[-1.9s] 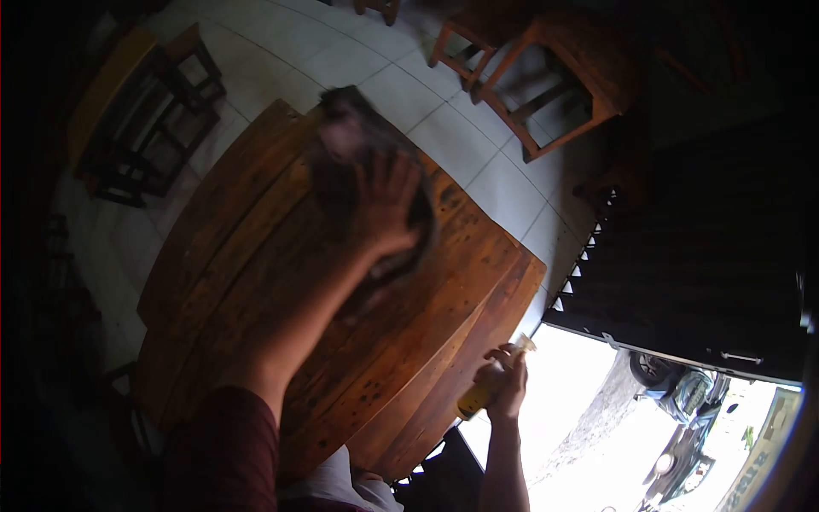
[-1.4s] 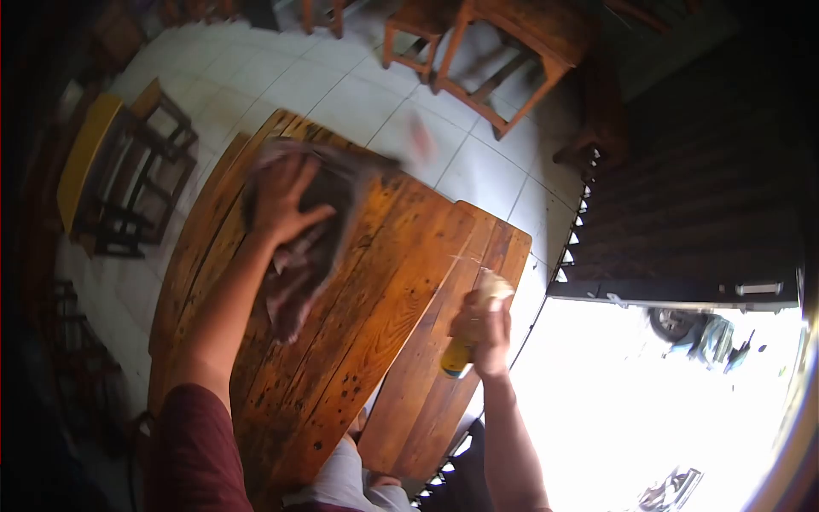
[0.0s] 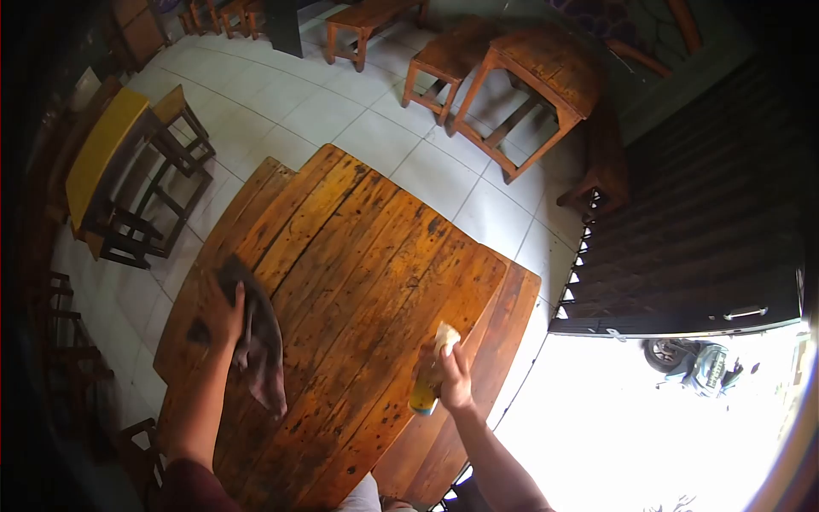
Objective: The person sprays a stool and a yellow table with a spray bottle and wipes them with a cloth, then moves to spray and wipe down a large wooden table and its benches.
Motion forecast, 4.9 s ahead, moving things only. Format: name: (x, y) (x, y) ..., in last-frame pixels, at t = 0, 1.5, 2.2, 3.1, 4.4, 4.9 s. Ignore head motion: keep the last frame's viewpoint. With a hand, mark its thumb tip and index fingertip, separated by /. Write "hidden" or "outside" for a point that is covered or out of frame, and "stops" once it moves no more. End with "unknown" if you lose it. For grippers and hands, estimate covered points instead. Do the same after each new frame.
gray-brown cleaning cloth: (250, 333) (203, 469) (195, 440) (312, 477) (455, 424) (495, 279)
yellow spray bottle with white nozzle: (434, 371) (370, 504) (329, 498) outside (528, 373) (556, 362)
left hand: (242, 287)/(211, 270) (208, 463)/(173, 453) (178, 409)/(151, 402) (363, 503)/(325, 480) (472, 444)/(460, 417) (513, 293)/(498, 259)
right hand: (446, 346)/(431, 346) (370, 491)/(361, 471) (322, 480)/(321, 465) (511, 511)/(505, 499) (535, 353)/(522, 350) (565, 348)/(554, 347)

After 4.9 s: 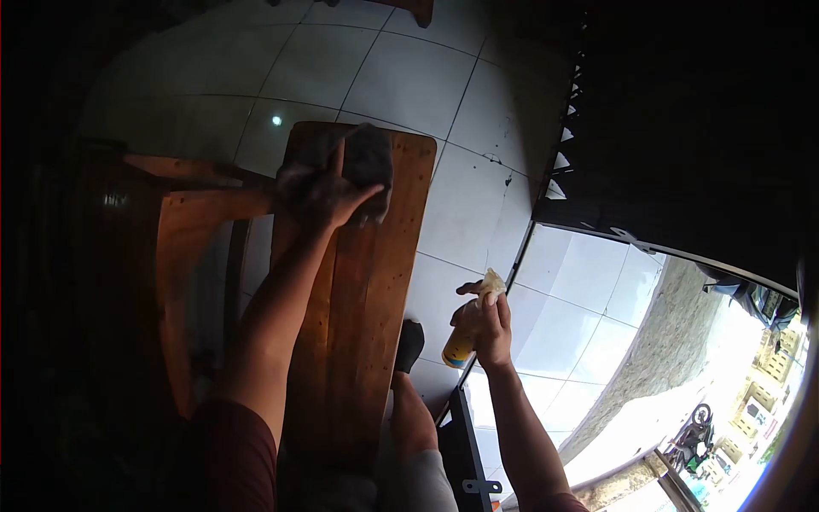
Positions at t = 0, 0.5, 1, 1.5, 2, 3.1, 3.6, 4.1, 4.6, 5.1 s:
gray-brown cleaning cloth: (339, 173) (316, 162) (326, 259) (399, 310) (330, 245) (305, 322) (335, 451) (343, 393) (319, 475) outside
yellow spray bottle with white nozzle: (471, 323) (456, 316) (421, 273) (453, 341) (393, 371) (383, 450) (392, 461) (390, 469) outside outside
left hand: (383, 186)/(343, 137) (364, 184)/(330, 144) (339, 307)/(328, 262) (390, 384)/(394, 340) (355, 280)/(320, 240) (318, 330)/(296, 302) (326, 465)/(346, 458) (353, 421)/(351, 401) (318, 495)/(317, 488) outside
right hand: (489, 293)/(473, 286) (464, 292)/(450, 274) (422, 239)/(409, 240) (467, 308)/(450, 296) (388, 347)/(384, 344) (393, 439)/(382, 428) (400, 447)/(394, 438) (391, 461)/(388, 453) (361, 511)/(358, 496) outside

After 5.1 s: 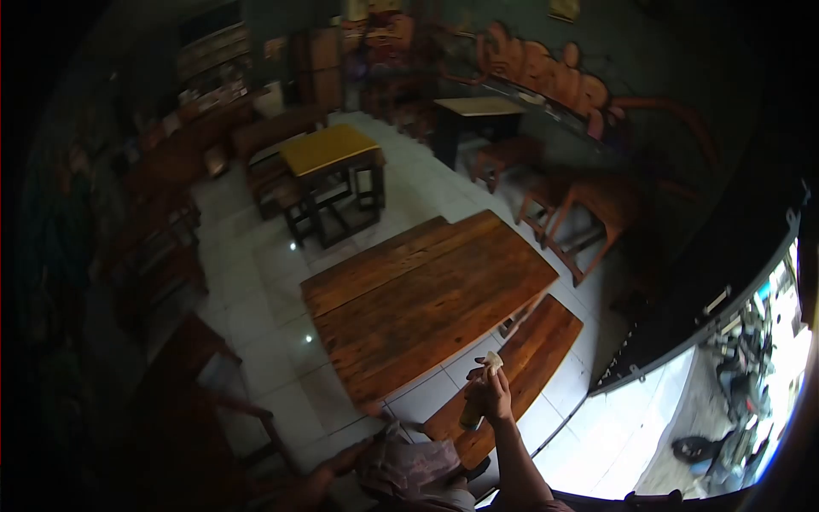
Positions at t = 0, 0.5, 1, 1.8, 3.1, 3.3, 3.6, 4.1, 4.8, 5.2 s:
gray-brown cleaning cloth: (407, 467) (265, 425) (240, 338) (191, 213) (277, 140) (292, 134) (312, 131) (371, 125) (414, 180) (411, 253)
yellow spray bottle with white nozzle: (480, 392) (372, 380) (339, 321) (257, 227) (297, 157) (314, 141) (334, 145) (357, 161) (392, 204) (387, 237)
left hand: (366, 434)/(379, 441) (245, 417)/(258, 405) (231, 345)/(233, 337) (207, 229)/(206, 210) (283, 134)/(284, 129) (296, 126)/(296, 123) (319, 122)/(319, 123) (379, 121)/(377, 124) (415, 188)/(415, 190) (390, 251)/(399, 261)
right hand: (491, 366)/(479, 359) (373, 350)/(363, 345) (340, 295)/(335, 294) (259, 213)/(266, 215) (307, 148)/(315, 150) (322, 133)/(331, 136) (344, 137)/(353, 141) (370, 158)/(374, 164) (404, 204)/(401, 208) (396, 243)/(394, 245)

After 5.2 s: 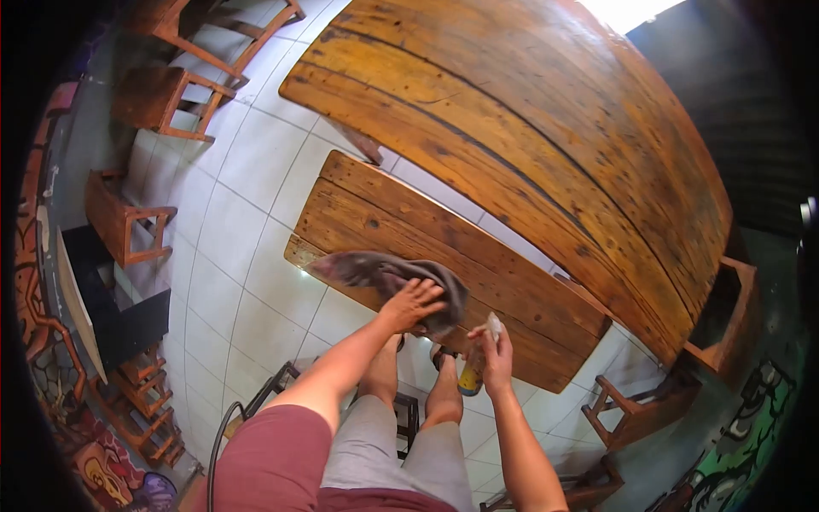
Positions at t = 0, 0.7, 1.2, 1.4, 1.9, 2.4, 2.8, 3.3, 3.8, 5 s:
gray-brown cleaning cloth: (403, 284) (381, 227) (374, 204) (382, 220) (436, 284) (409, 288) (473, 301) (522, 312) (559, 298) (564, 338)
yellow spray bottle with white nozzle: (479, 357) (475, 340) (485, 341) (501, 326) (523, 343) (489, 351) (545, 366) (547, 396) (573, 403) (540, 434)
left hand: (427, 326)/(441, 298) (398, 264)/(412, 241) (394, 232)/(389, 190) (412, 259)/(410, 215) (423, 328)/(445, 301) (419, 337)/(435, 310) (456, 347)/(483, 318) (504, 357)/(528, 331) (545, 319)/(576, 289) (548, 364)/(567, 347)
right hand: (485, 330)/(480, 330) (481, 316)/(475, 318) (496, 317)/(489, 307) (523, 304)/(510, 298) (543, 320)/(533, 305) (509, 327)/(501, 315) (563, 345)/(553, 339) (563, 382)/(551, 373) (585, 392)/(573, 387) (558, 422)/(546, 418)

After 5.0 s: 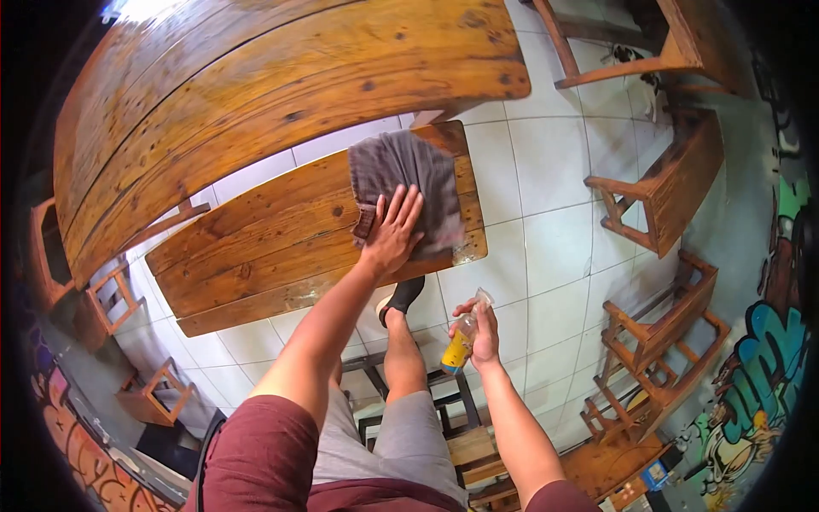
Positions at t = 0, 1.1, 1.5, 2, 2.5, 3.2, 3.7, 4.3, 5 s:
gray-brown cleaning cloth: (406, 195) (218, 393) outside outside outside hidden hidden hidden hidden
yellow spray bottle with white nozzle: (466, 334) outside outside outside outside hidden hidden hidden hidden
left hand: (419, 237)/(419, 202) (219, 388)/(227, 369) outside outside outside/(712, 489) unknown
right hand: (483, 303)/(466, 305) outside outside outside (688, 508)/(706, 492) unknown

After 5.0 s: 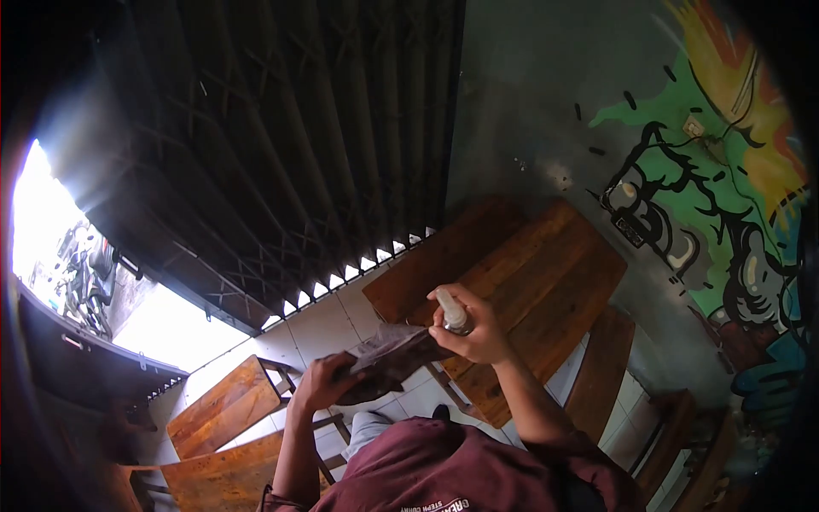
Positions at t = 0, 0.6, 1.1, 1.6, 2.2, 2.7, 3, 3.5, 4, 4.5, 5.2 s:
gray-brown cleaning cloth: (381, 360) (320, 294) (346, 223) (372, 171) (426, 201) (458, 213) (471, 235) (487, 222) (511, 224) (477, 219) (459, 240)
yellow spray bottle with white nozzle: (454, 317) (372, 235) (414, 224) (415, 228) (463, 230) (502, 214) (508, 217) (505, 228) (508, 226) (494, 237) (486, 245)
left hand: (355, 372)/(349, 363) (317, 309)/(331, 308) (341, 214)/(361, 220) (364, 170)/(377, 181) (426, 182)/(436, 192) (468, 216)/(468, 222) (468, 251)/(481, 256) (473, 227)/(493, 234) (504, 235)/(520, 230) (467, 223)/(487, 226) (453, 243)/(469, 250)
right hand: (434, 331)/(433, 298) (353, 239)/(364, 213) (413, 207)/(429, 202) (445, 222)/(438, 222) (473, 221)/(490, 225) (508, 208)/(512, 213) (513, 215)/(515, 219) (510, 223)/(510, 231) (515, 224)/(515, 231) (501, 236)/(500, 242) (494, 241)/(494, 249)

